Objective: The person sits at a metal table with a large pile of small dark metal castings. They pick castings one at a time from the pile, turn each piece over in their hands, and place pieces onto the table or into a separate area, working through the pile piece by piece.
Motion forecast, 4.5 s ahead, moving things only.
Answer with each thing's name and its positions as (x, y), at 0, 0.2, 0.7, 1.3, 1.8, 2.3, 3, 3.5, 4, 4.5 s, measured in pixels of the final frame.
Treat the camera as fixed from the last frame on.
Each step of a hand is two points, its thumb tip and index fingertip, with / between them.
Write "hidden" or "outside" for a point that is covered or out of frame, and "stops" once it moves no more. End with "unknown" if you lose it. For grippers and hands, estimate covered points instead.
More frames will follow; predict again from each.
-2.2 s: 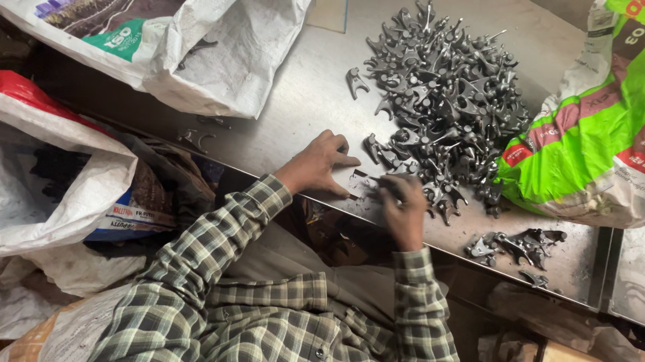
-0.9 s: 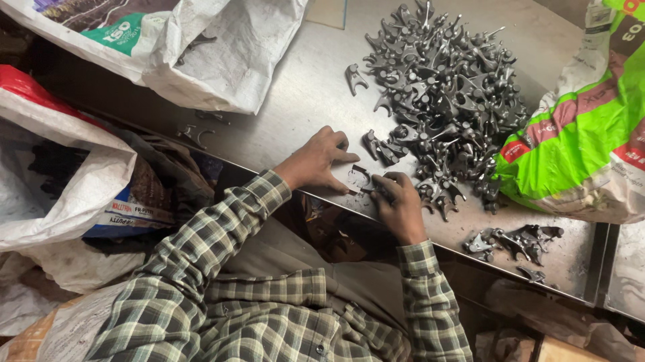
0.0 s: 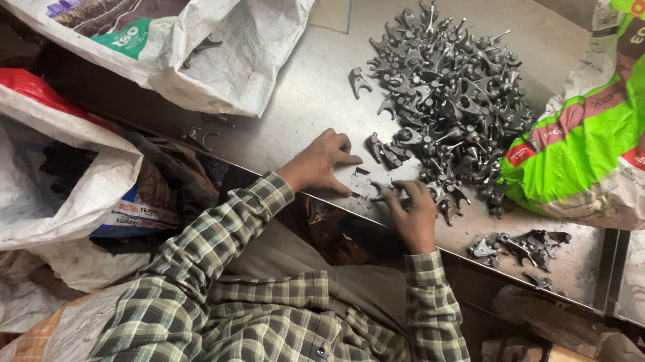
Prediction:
dark metal fork casting: (389, 193) (387, 191) (377, 187) hidden hidden hidden hidden hidden hidden hidden
dark metal fork casting: (390, 157) (390, 157) (390, 157) (394, 155) (397, 154) (403, 189) (415, 189) hidden hidden hidden
dark metal fork casting: (400, 151) (400, 151) (400, 151) (400, 151) (400, 151) (400, 151) (400, 151) (405, 162) (396, 193) (381, 185)
right hand: (388, 191)/(396, 184) (384, 198)/(389, 182) (378, 194)/(384, 179) (369, 171)/(378, 155) (390, 160)/(408, 145) (393, 191)/(406, 179) (404, 187)/(406, 175) (402, 164)/(413, 154) (388, 197)/(396, 183) (377, 189)/(384, 175)

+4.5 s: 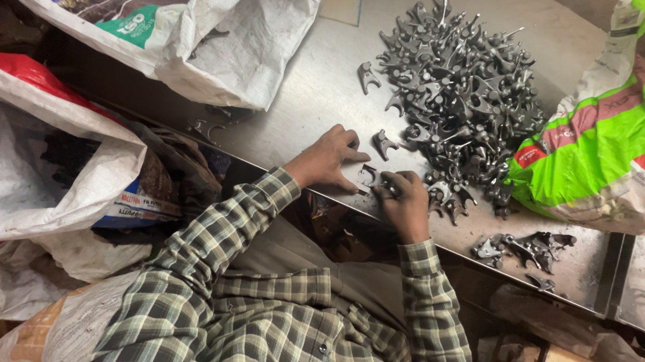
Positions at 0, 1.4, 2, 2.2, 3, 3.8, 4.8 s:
dark metal fork casting: (382, 143) (397, 190) (389, 184) (389, 182) (390, 184) (385, 181) hidden
right hand: (378, 188)/(386, 174) (392, 197)/(401, 179) (385, 193)/(392, 178) (384, 190)/(392, 176) (383, 189)/(391, 177) (382, 189)/(388, 186) (432, 125)/(441, 95)

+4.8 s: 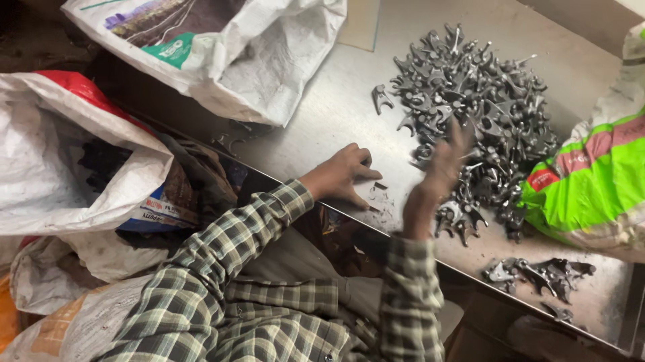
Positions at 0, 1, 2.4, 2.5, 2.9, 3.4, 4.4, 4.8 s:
dark metal fork casting: hidden (447, 200) (402, 203) (400, 203) (398, 204) (399, 206) (404, 200) (405, 203)
right hand: (441, 151)/(451, 123) (439, 185)/(450, 177) (400, 212)/(409, 200) (398, 213)/(406, 200) (395, 211)/(404, 201) (393, 214)/(405, 201) (405, 205)/(412, 199) (401, 206)/(413, 203)

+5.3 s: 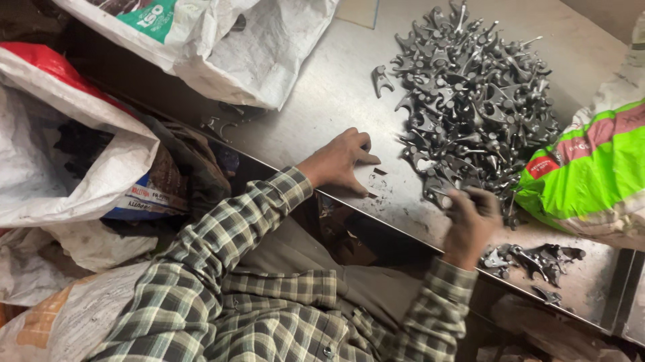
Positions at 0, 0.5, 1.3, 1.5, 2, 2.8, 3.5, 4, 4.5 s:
dark metal fork casting: hidden (416, 149) (404, 193) (400, 193) (392, 189) hidden hidden hidden hidden
dark metal fork casting: hidden hidden hidden hidden hidden (431, 179) (400, 192) (397, 193) hidden
right hand: (457, 190)/(468, 189) (406, 148)/(420, 141) (399, 201)/(411, 190) (396, 199)/(405, 188) (389, 196)/(398, 183) (417, 181)/(432, 175) (399, 200)/(409, 189) (394, 201)/(403, 189) (458, 211)/(464, 193)

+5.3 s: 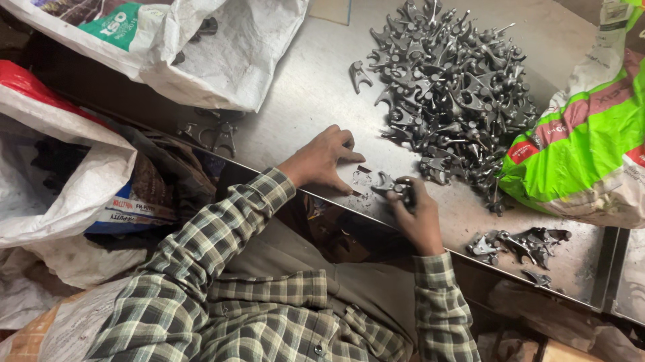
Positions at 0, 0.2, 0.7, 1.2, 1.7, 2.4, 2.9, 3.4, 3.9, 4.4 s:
dark metal fork casting: (389, 187) (384, 187) (376, 184) (486, 206) hidden hidden hidden hidden hidden hidden
dark metal fork casting: hidden hidden hidden hidden hidden (421, 156) (412, 157) (383, 189) (381, 188) hidden
right hand: (392, 193)/(400, 182) (385, 199)/(395, 180) (379, 195)/(387, 178) (531, 218)/(515, 194) (421, 127)/(418, 92) (435, 187)/(437, 165) (393, 164)/(402, 149) (381, 197)/(389, 183) (377, 197)/(384, 184) (384, 167)/(391, 150)

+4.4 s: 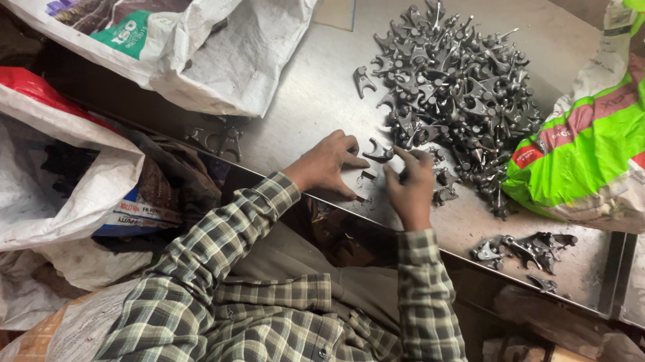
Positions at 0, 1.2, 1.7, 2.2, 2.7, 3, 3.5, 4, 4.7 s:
dark metal fork casting: (381, 153) (382, 191) hidden hidden hidden hidden hidden hidden hidden
dark metal fork casting: hidden hidden hidden (434, 194) (400, 201) (400, 197) (385, 191) (509, 213) hidden
right hand: (387, 170)/(395, 153) (379, 198)/(386, 184) (461, 207)/(467, 203) (424, 194)/(437, 191) (415, 200)/(415, 193) (397, 202)/(407, 189) (386, 199)/(394, 186) (559, 222)/(561, 202) (453, 178)/(459, 174)

